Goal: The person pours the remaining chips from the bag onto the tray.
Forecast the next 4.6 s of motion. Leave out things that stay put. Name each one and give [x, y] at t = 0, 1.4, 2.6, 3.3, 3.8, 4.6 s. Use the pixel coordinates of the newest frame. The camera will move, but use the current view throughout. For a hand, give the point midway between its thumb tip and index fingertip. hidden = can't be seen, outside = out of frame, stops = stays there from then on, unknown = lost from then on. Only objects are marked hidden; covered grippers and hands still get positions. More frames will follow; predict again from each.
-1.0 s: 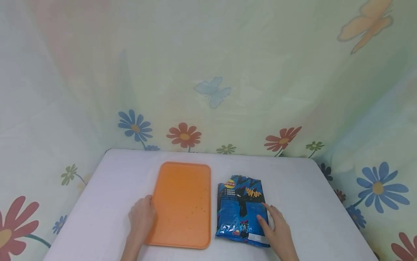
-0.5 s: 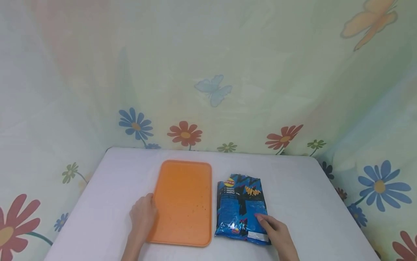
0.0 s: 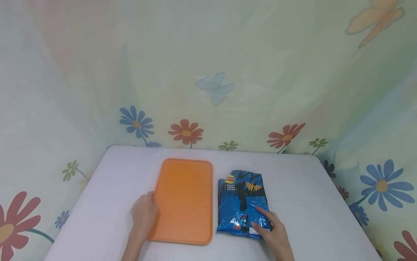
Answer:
blue chip bag: [242, 204] [242, 186] [217, 178] [208, 189] [203, 189] [205, 191]
right hand: [262, 214] [264, 201] [242, 194] [232, 197] [227, 197] [228, 198]

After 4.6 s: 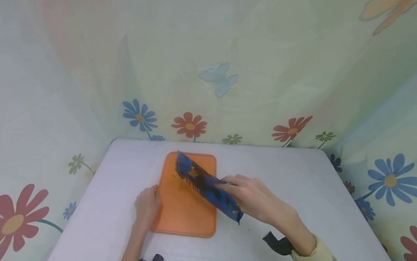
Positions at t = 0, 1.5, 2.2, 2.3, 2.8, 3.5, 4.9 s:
yellow chip pieces: [177, 179] [185, 185] stops

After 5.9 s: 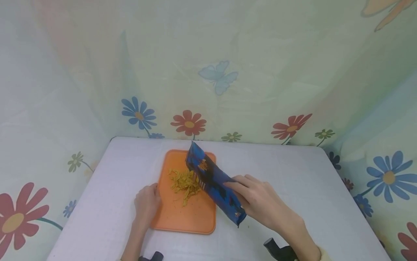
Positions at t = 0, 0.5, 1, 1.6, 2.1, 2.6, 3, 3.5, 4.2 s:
blue chip bag: [216, 183] [219, 179] [236, 178] [251, 182] [267, 186] [276, 184] [271, 183] [263, 180] [254, 177]
right hand: [238, 192] [242, 190] [259, 189] [273, 194] [289, 195] [297, 193] [287, 194] [269, 198] [253, 202]

